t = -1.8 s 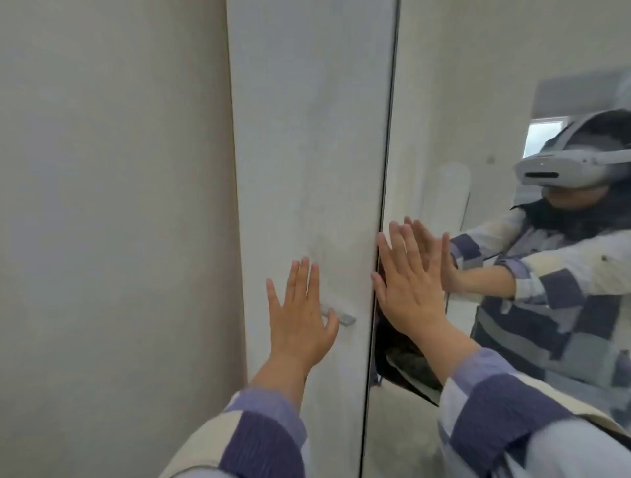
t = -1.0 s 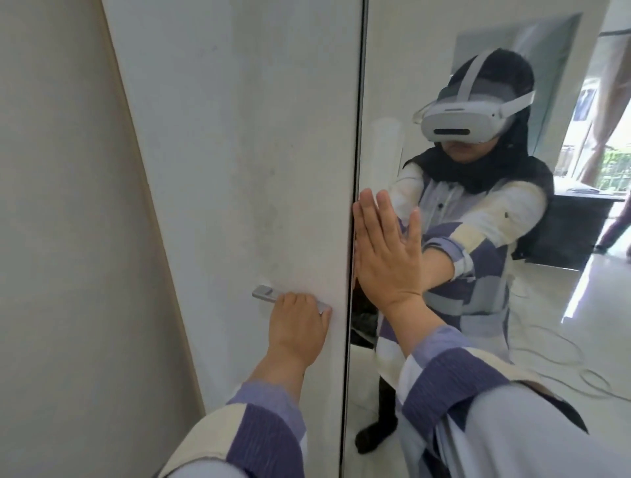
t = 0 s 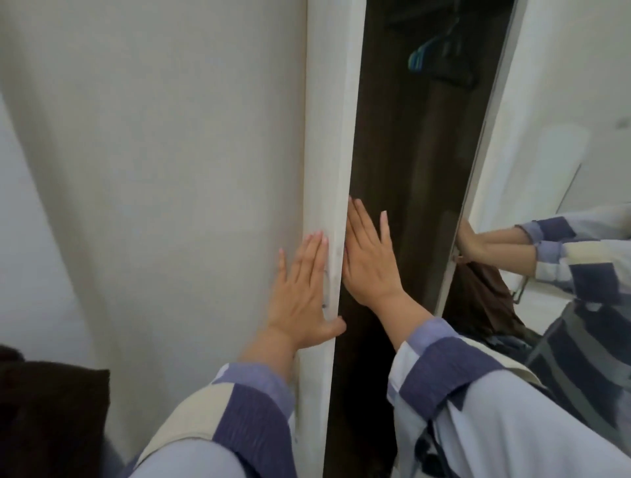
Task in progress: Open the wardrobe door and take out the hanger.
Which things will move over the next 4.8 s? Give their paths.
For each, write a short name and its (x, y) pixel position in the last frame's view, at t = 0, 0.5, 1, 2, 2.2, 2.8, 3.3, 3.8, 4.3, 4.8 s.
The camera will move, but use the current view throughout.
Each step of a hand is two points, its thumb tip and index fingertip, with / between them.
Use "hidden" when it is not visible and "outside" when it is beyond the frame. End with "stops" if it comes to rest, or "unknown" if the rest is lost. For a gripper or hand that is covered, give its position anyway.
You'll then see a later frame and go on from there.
white wardrobe door: (325, 212) (266, 199) (232, 158) (243, 160) (230, 152) (258, 62) stops
green plastic hanger: (434, 57) (434, 57) (434, 57) (434, 57) (434, 57) (434, 57) (443, 38) (437, 30) (414, 25) (374, 143)
blue plastic hanger: (446, 61) (446, 61) (446, 61) (446, 61) (446, 61) (446, 61) (446, 61) (457, 47) (454, 47) (450, 56)
left hand: (348, 314)/(327, 237) (229, 266)/(222, 203) (159, 225)/(148, 178) (183, 203)/(163, 164) (194, 166)/(186, 141) (372, 70)/(373, 60) (416, 49)/(414, 43) (406, 12)/(415, 29) (385, 19)/(393, 29) (342, 154)/(348, 158)
right hand: (332, 244)/(341, 207) (241, 244)/(246, 200) (188, 206)/(183, 175) (223, 196)/(205, 163) (242, 178)/(221, 154) (434, 61)/(443, 44) (427, 87)/(424, 67) (428, 90)/(433, 79) (419, 90)/(430, 72) (375, 133)/(362, 149)

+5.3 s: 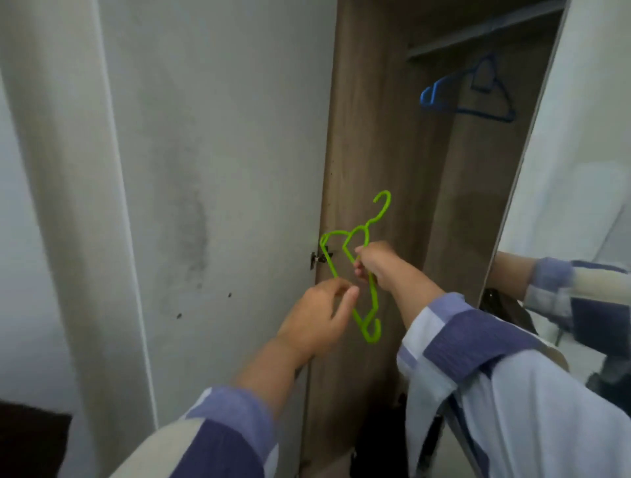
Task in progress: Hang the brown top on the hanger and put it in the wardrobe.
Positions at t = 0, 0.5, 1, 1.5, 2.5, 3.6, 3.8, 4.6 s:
green plastic hanger: (357, 261) (258, 350) outside outside outside outside outside outside
brown top: (32, 442) (32, 442) (32, 442) outside outside outside outside outside
left hand: (358, 291)/(355, 292) (223, 327)/(215, 332) outside outside outside unknown
right hand: (361, 253)/(352, 254) (272, 308)/(287, 344) outside/(26, 446) outside outside outside outside outside

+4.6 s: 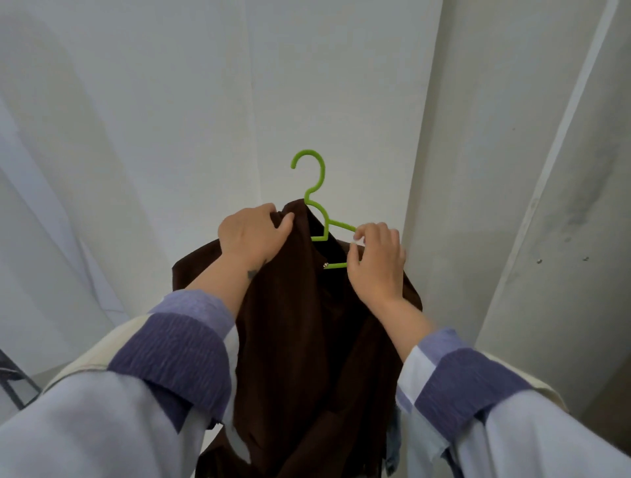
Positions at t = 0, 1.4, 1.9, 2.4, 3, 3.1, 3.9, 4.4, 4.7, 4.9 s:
green plastic hanger: (315, 232) (321, 208) (449, 160) outside outside outside outside outside outside outside
brown top: (311, 350) (331, 334) (422, 314) (598, 348) outside outside outside outside outside outside
left hand: (290, 210)/(272, 226) (283, 204)/(266, 218) (400, 145)/(380, 168) (594, 135)/(548, 167) outside outside outside outside outside outside
right hand: (355, 243)/(354, 239) (420, 228)/(424, 215) (509, 186)/(522, 163) outside outside outside outside unknown

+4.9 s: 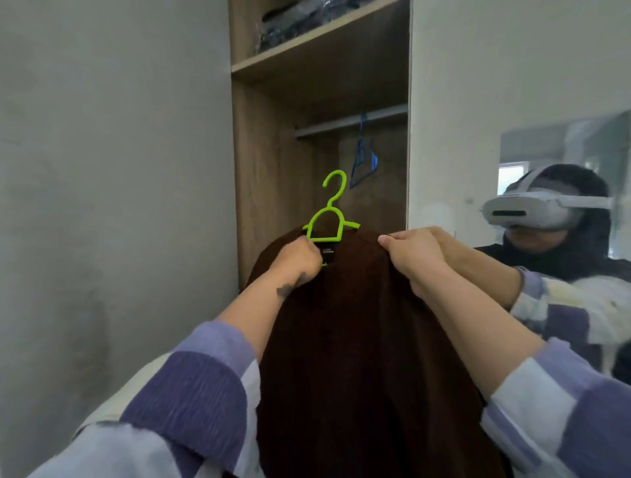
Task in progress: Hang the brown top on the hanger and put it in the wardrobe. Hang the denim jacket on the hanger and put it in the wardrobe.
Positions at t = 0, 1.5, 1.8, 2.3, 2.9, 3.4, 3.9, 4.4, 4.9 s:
green plastic hanger: (326, 229) (327, 131) (333, 147) stops
blue plastic hanger: (364, 161) (352, 151) (355, 150) (343, 187) (296, 331) outside hidden hidden hidden
brown top: (355, 360) (335, 219) (337, 229) (328, 260) stops
left hand: (315, 247)/(314, 253) (322, 160)/(324, 164) (319, 170)/(319, 167) (314, 213)/(316, 189) (279, 310)/(283, 313) (202, 459)/(195, 457) unknown
right hand: (376, 233)/(375, 241) (352, 168)/(356, 172) (357, 166)/(361, 167) (344, 206)/(351, 207) (333, 319)/(321, 328) (238, 466)/outside outside unknown

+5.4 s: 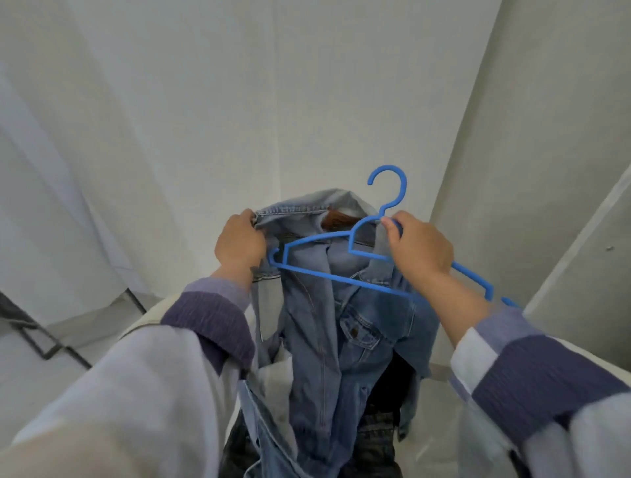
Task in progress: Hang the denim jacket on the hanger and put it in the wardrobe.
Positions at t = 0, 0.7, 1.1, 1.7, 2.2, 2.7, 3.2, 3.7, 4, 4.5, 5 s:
blue plastic hanger: (370, 251) (294, 250) (326, 229) (334, 194) (333, 193) (407, 174) outside hidden hidden hidden hidden
denim jacket: (330, 325) (304, 328) (298, 319) (313, 303) (308, 306) (357, 302) (592, 389) outside outside hidden hidden
left hand: (258, 230)/(256, 226) (236, 216)/(237, 210) (248, 194)/(241, 185) (288, 183)/(270, 193) (291, 179)/(268, 199) (358, 145)/(319, 169) outside/(556, 164) unknown
right hand: (388, 213)/(393, 229) (304, 223)/(312, 235) (326, 200)/(325, 214) (346, 256)/(362, 249) (401, 246)/(392, 246) (576, 210)/(561, 214) outside unknown

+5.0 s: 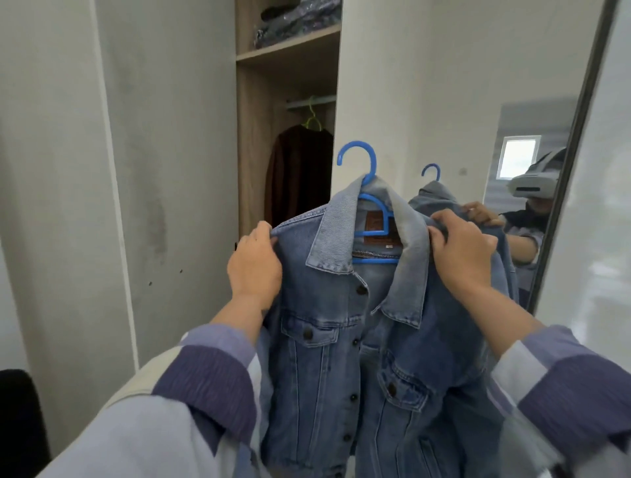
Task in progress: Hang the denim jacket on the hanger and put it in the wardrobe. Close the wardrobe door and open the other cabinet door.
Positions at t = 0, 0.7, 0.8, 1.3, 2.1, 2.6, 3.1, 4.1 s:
blue plastic hanger: (373, 222) (337, 233) (334, 228) (304, 216) (271, 132) (308, 101) (331, 110) (315, 116)
brown top: (299, 172) (299, 172) (299, 172) (299, 172) (290, 191) (293, 163) (289, 187) (275, 186)
denim jacket: (365, 340) (340, 354) (338, 348) (315, 306) (304, 205) (306, 187) (330, 200) (309, 210)
left hand: (267, 240)/(270, 244) (276, 234)/(276, 242) (272, 226)/(274, 235) (264, 208)/(265, 218) (291, 165)/(290, 154) (287, 156)/(290, 138) (285, 161)/(289, 140) (225, 212)/(223, 192)
right hand: (435, 223)/(431, 222) (397, 231)/(399, 233) (392, 232)/(405, 244) (361, 243)/(360, 249) (285, 160)/(283, 165) (303, 120)/(311, 120) (325, 139)/(334, 138) (267, 194)/(275, 172)

